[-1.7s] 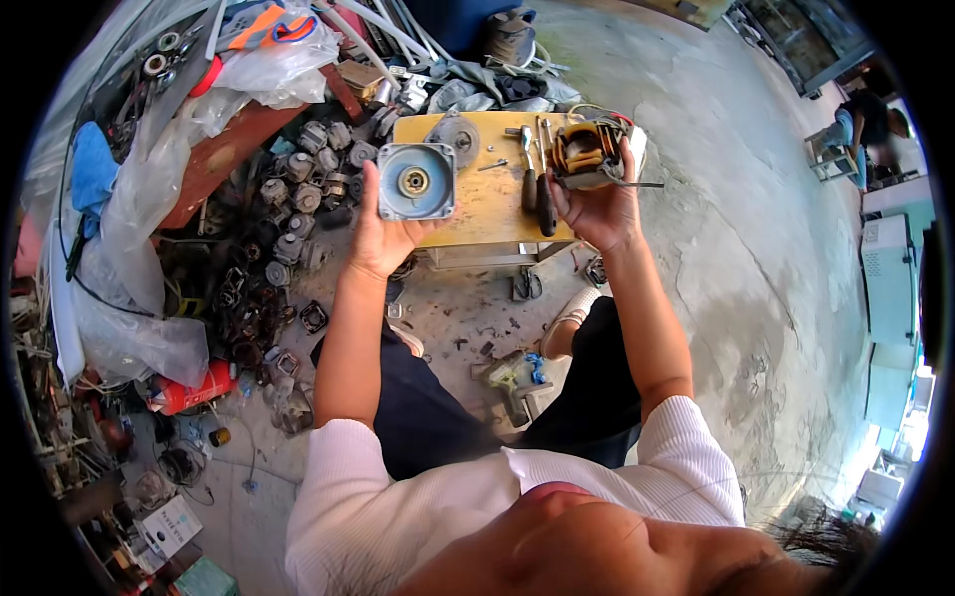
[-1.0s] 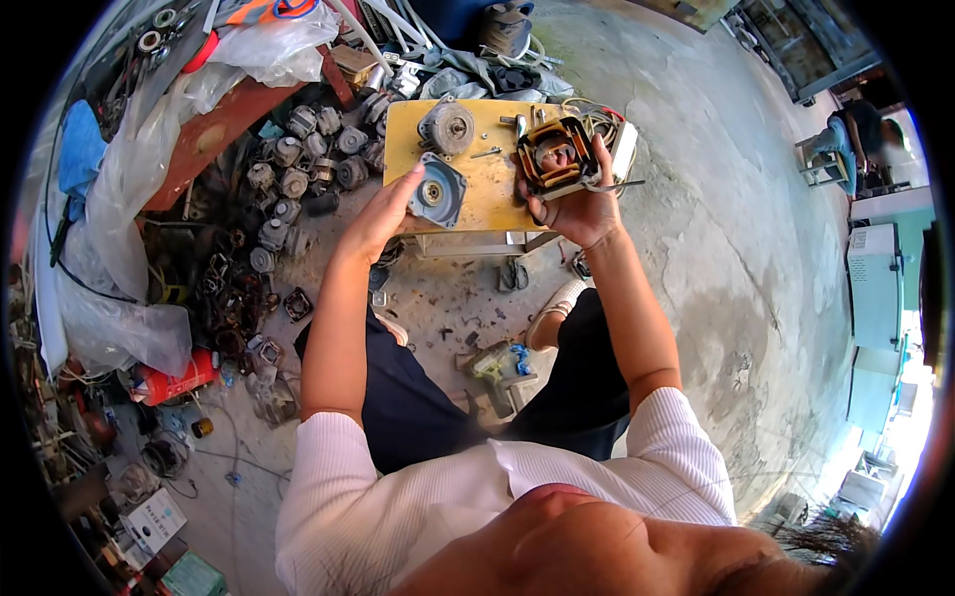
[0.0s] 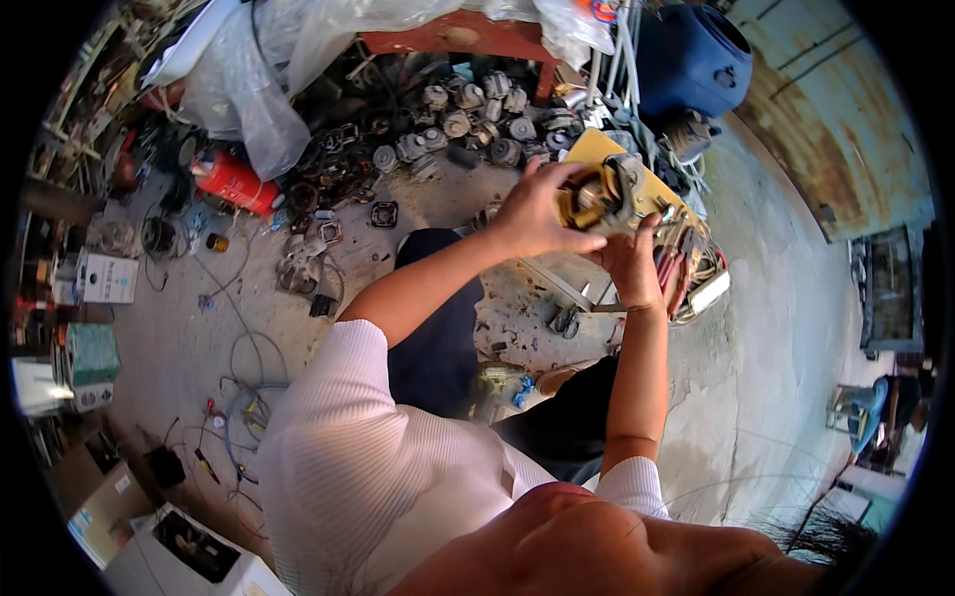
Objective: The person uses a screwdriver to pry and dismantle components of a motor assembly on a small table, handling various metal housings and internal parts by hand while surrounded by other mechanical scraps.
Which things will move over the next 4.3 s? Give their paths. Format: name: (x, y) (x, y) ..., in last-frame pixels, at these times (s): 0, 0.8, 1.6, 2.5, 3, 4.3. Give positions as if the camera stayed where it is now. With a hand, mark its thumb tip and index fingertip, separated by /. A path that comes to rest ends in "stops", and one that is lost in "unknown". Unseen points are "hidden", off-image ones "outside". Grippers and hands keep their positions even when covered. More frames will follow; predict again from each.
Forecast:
square grey metal motor end cover: (591, 216) (591, 211) (591, 211) (591, 211) (591, 211) (567, 156)
motor stator with copper windings: (600, 198) (366, 294) hidden hidden hidden hidden
long black-handled screwdriver: (662, 252) (662, 252) (662, 252) (662, 252) (662, 252) (623, 221)
left hand: (592, 246)/(585, 164) (347, 272)/(366, 281) (377, 319)/(367, 329) (587, 156)/(586, 125) (585, 203)/(576, 158) (554, 104)/(593, 132)
right hand: (657, 213)/(595, 196) (638, 210)/(625, 197) (699, 235)/(695, 224) (690, 267)/(705, 262) (628, 274)/(667, 258) (626, 261)/(618, 251)

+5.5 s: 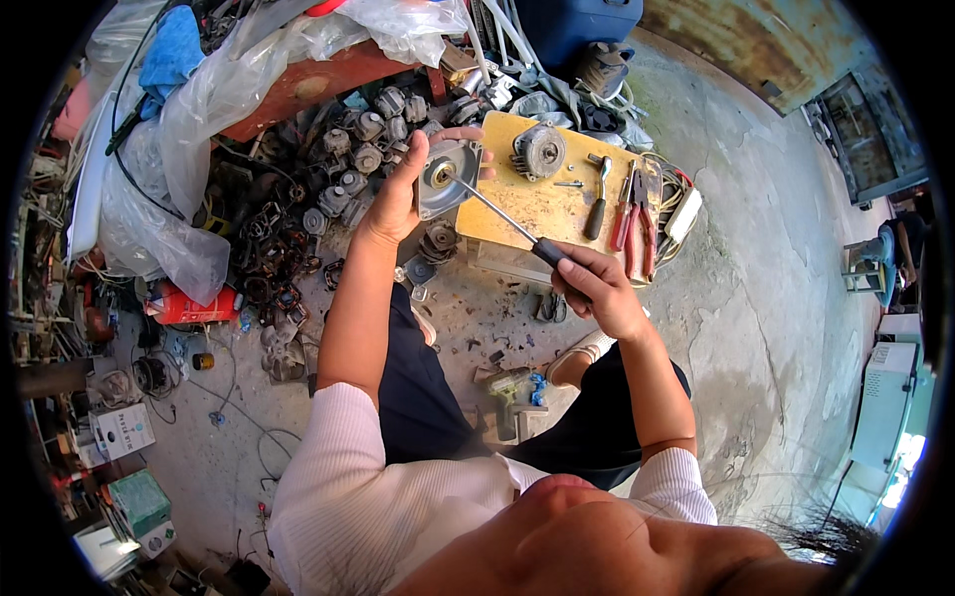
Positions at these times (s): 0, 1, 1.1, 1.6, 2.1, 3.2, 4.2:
long black-handled screwdriver: (528, 237) (520, 249) (524, 251) (513, 250) (511, 239) (526, 249) (512, 228)
left hand: (413, 128)/(478, 134) (420, 135)/(480, 132) (430, 132)/(483, 128) (441, 138)/(484, 127) (406, 128)/(465, 117) (440, 143)/(483, 130) (444, 129)/(472, 121)
right hand: (562, 264)/(542, 246) (555, 268)/(516, 254) (555, 265)/(515, 253) (531, 271)/(506, 257) (529, 257)/(505, 243) (547, 264)/(517, 264) (517, 259)/(521, 234)

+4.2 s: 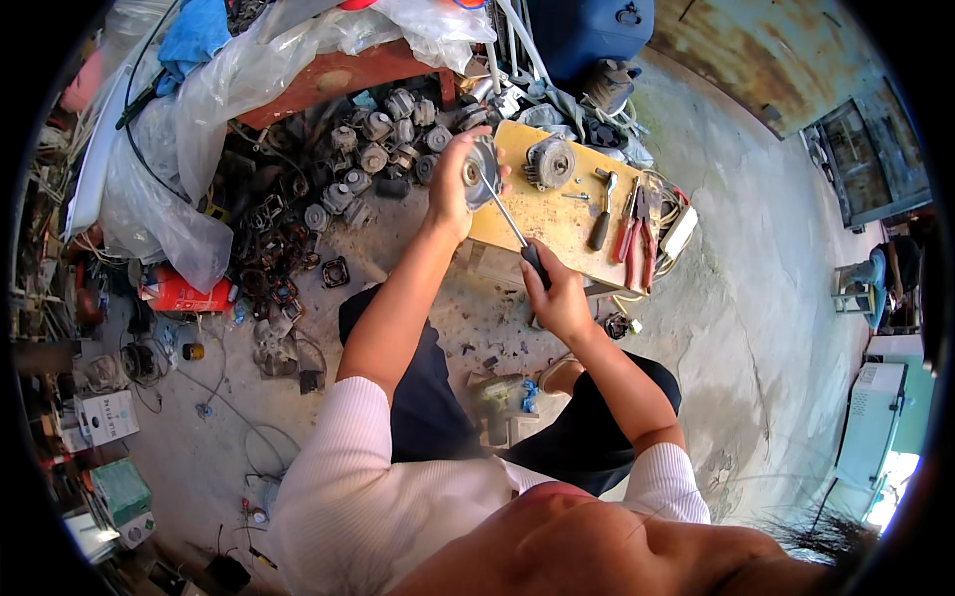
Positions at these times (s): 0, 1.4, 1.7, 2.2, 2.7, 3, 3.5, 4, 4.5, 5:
square grey metal motor end cover: (477, 173) (478, 174) (483, 177) (478, 176) (474, 181) (476, 180) (469, 181) (454, 181) (492, 216) (487, 199)
long black-handled screwdriver: (519, 237) (526, 257) (523, 259) (513, 252) (503, 254) (502, 253) (506, 247) (545, 249) (576, 250) (568, 254)
left hand: (463, 135)/(489, 130) (471, 148)/(505, 138) (475, 151)/(510, 140) (466, 150)/(498, 136) (460, 156)/(485, 140) (461, 156)/(481, 140) (446, 141)/(482, 140) (435, 137)/(474, 145) (489, 164)/(522, 193) (475, 146)/(522, 170)
right hand: (522, 267)/(527, 243) (540, 277)/(515, 284) (534, 277)/(518, 298) (513, 267)/(521, 299) (498, 273)/(508, 284) (496, 273)/(508, 281) (504, 265)/(517, 277) (547, 276)/(557, 292) (591, 274)/(596, 256) (595, 271)/(584, 262)

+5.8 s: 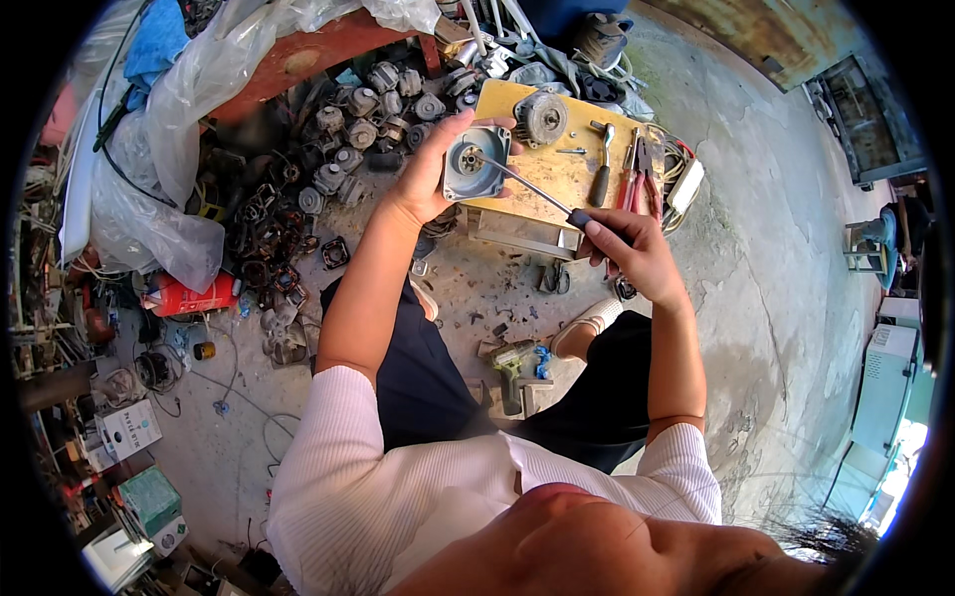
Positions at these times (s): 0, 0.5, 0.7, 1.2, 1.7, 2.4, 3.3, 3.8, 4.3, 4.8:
square grey metal motor end cover: (475, 161) (474, 156) (463, 149) (467, 150) (465, 148) (462, 146) (463, 144) (457, 144) (464, 146) (467, 148)
long black-handled screwdriver: (561, 207) (561, 208) (565, 204) (552, 206) (541, 208) (549, 201) (543, 203) stops
left hand: (463, 109)/(512, 127) (449, 98)/(508, 116) (433, 95)/(496, 109) (438, 96)/(496, 110) (435, 96)/(493, 110) (436, 96)/(488, 104) (434, 96)/(489, 104) (425, 96)/(483, 104) (441, 98)/(488, 102) (442, 100)/(492, 105)
right hand: (591, 224)/(577, 220) (596, 218)/(575, 227) (594, 223)/(579, 214) (577, 230)/(576, 205) (566, 226)/(557, 213) (572, 220)/(563, 209) (574, 215)/(556, 221) (574, 214)/(557, 222) (574, 216)/(556, 222) (566, 220)/(548, 222)

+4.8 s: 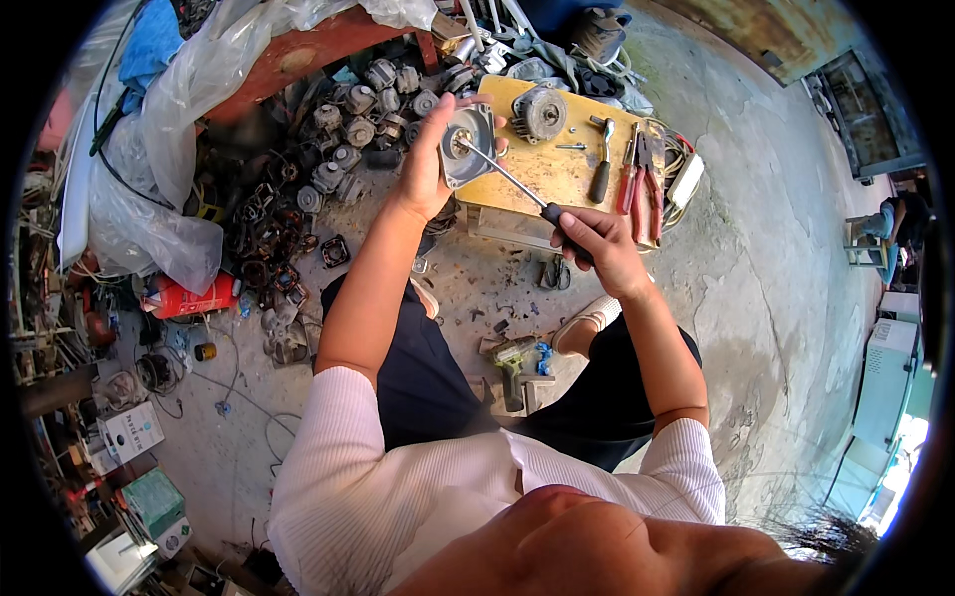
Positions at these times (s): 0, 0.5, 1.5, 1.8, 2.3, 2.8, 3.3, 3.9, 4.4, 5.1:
square grey metal motor end cover: (466, 145) (462, 139) (461, 142) (463, 140) (469, 142) (465, 146) (481, 167) (478, 153) (478, 152) (526, 185)
long black-handled screwdriver: (537, 201) (529, 203) (516, 207) (523, 209) (515, 212) (523, 205) (551, 200) (564, 209) (562, 207) (557, 169)
left hand: (439, 96)/(489, 101) (426, 97)/(479, 97) (424, 107)/(467, 96) (426, 106)/(472, 93) (429, 110)/(476, 98) (434, 106)/(464, 109) (479, 118)/(509, 141) (460, 99)/(510, 129) (459, 100)/(505, 125) (520, 132)/(549, 154)
right hand: (566, 216)/(548, 218) (551, 222)/(538, 215) (537, 226)/(518, 228) (540, 229)/(529, 222) (529, 235)/(509, 220) (529, 234)/(526, 209) (560, 220)/(559, 210) (588, 228)/(573, 208) (583, 226)/(570, 204) (523, 204)/(538, 182)

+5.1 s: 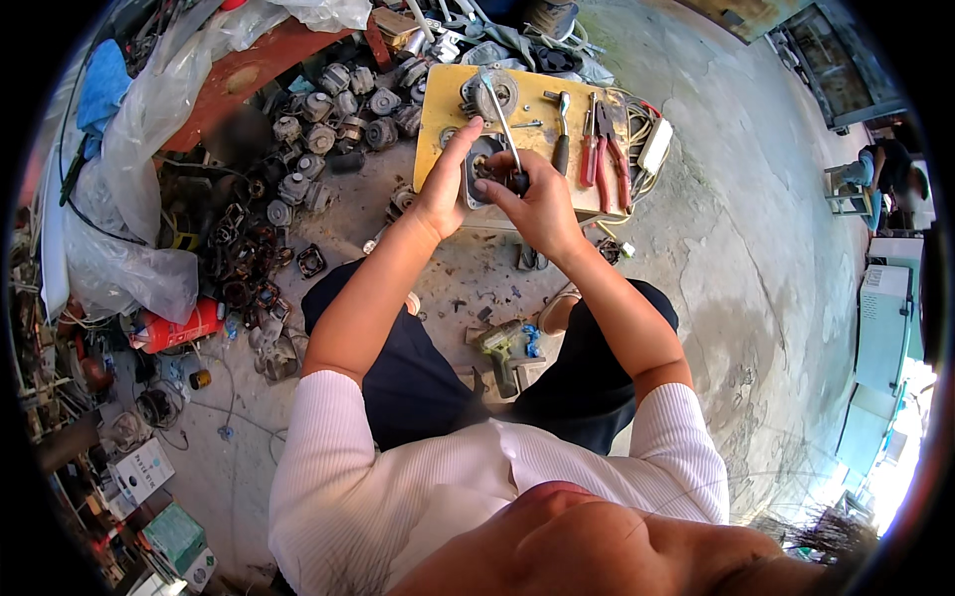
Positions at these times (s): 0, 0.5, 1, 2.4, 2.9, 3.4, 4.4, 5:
square grey metal motor end cover: (482, 170) (447, 150) (446, 150) (422, 138) (425, 141) (422, 140) stops
long black-handled screwdriver: (512, 149) (549, 117) (600, 120) (503, 179) (507, 178) (527, 165) (518, 176) (514, 179)
left hand: (468, 118)/(502, 135) (420, 103)/(463, 120) (415, 101)/(460, 118) (388, 99)/(428, 101) (382, 96)/(450, 106) (388, 94)/(445, 107) (397, 95)/(441, 105) (400, 97)/(438, 101)
right hand: (482, 189)/(495, 165) (526, 153)/(533, 137) (573, 122)/(582, 117) (532, 207)/(526, 179) (536, 204)/(526, 178) (565, 191)/(541, 172) (552, 198)/(536, 177) (549, 206)/(537, 177)

